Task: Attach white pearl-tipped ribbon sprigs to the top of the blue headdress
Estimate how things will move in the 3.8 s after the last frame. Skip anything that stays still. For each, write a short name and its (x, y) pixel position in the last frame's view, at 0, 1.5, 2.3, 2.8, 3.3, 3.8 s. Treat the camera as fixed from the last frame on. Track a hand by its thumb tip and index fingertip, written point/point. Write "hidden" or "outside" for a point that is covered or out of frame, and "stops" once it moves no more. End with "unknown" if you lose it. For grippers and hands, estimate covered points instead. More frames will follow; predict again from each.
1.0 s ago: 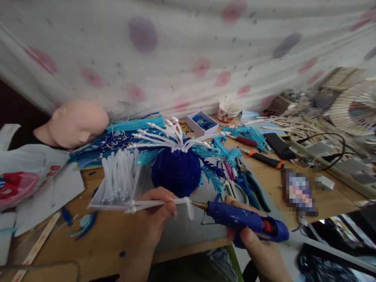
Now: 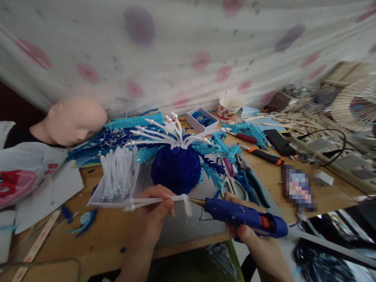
blue hot glue gun: (241, 215) (284, 216) (233, 220) (235, 226) (233, 220) (231, 219)
white pearl-tipped ribbon sprig: (156, 201) (142, 200) (152, 201) (150, 198) (154, 197) (154, 196)
left hand: (172, 200)/(168, 199) (155, 196)/(150, 198) (167, 197)/(163, 198) (164, 194)/(160, 193) stops
right hand: (240, 229)/(235, 235) (255, 207)/(257, 205) (238, 237)/(224, 237) (236, 246)/(226, 234) (240, 235)/(220, 237) (231, 234)/(224, 237)

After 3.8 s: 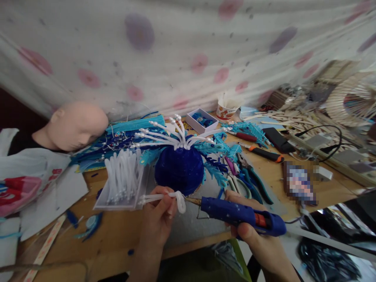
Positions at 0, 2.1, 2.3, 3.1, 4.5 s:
blue hot glue gun: (238, 214) (274, 173) stops
white pearl-tipped ribbon sprig: (160, 197) (148, 185) (151, 174) (188, 142) (209, 135)
left hand: (170, 195)/(168, 196) (168, 177)/(160, 179) (175, 168)/(168, 168) (207, 147)/(203, 147) (210, 143)/(211, 146)

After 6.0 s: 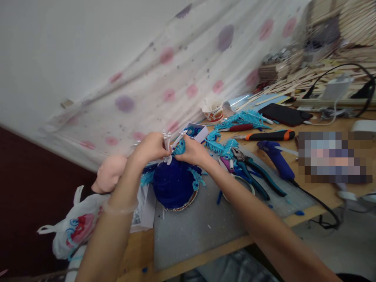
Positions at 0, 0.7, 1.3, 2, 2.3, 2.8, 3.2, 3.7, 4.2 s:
white pearl-tipped ribbon sprig: (167, 144) (173, 145) (176, 142) (171, 142) (171, 146) stops
left hand: (168, 154)/(171, 155) (170, 153)/(170, 153) (172, 153)/(172, 153) (163, 153)/(169, 154) (148, 184)/(155, 187) (161, 178)/(165, 173) (176, 175)/(174, 167) (185, 172)/(174, 164) (186, 171)/(175, 166)
right hand: (176, 157)/(180, 143) (177, 157)/(180, 143) (175, 152)/(181, 142) (170, 143)/(171, 146) (169, 144)/(173, 146) (165, 149)/(167, 145) (166, 148)/(167, 150) stops

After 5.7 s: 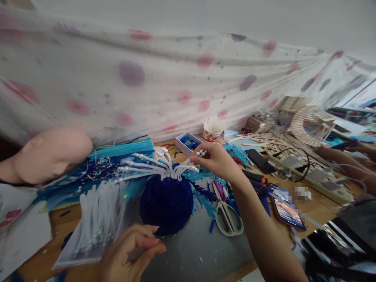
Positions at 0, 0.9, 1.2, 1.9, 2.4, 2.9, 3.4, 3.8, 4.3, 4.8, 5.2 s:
short white ribbon offcut: (142, 237) (142, 237) (142, 237) (140, 238) (147, 242) (172, 255) (172, 247) (183, 239) (192, 205) (187, 188) (185, 178)
left hand: (158, 240)/(155, 250) (132, 248)/(127, 266) (119, 245)/(117, 251) (101, 271)/(107, 262) (142, 244)/(147, 237) (169, 243)/(160, 247) (162, 239)/(159, 237) (177, 235)/(175, 232) (150, 237)/(146, 231) (156, 243)/(176, 227) (165, 233)/(181, 233)
right hand: (190, 159)/(191, 160) outside outside/(196, 271) (153, 240)/(149, 244) (148, 247)/(149, 252) (172, 270)/(173, 271) (188, 241)/(186, 239) (187, 246)/(184, 235) (197, 211)/(193, 210) (193, 192)/(186, 189) (192, 182)/(185, 181)

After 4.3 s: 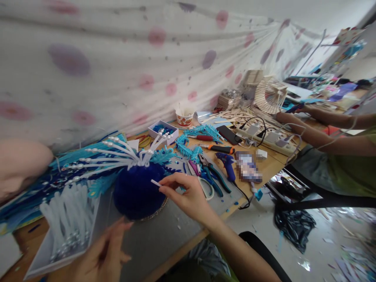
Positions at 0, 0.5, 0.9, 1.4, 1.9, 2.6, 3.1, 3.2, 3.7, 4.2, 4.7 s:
short white ribbon offcut: (156, 183) (151, 170) (151, 163) (150, 165) (149, 166) (149, 165) (149, 165) hidden hidden hidden hidden
left hand: (122, 221)/(120, 218) (125, 224)/(140, 205) (135, 214)/(149, 209) (136, 212)/(149, 210) (136, 212)/(149, 210) (136, 212)/(150, 210) (137, 212)/(150, 211) (136, 212)/(150, 211) stops
right hand: (159, 187)/(157, 187) (157, 173)/(150, 171) (159, 165)/(153, 166) (158, 168)/(153, 168) (155, 169)/(150, 170) (155, 168)/(152, 166) (154, 166)/(152, 169) (153, 166)/(152, 168) (155, 168)/(153, 171) (153, 168)/(151, 171) (154, 162)/(153, 168)

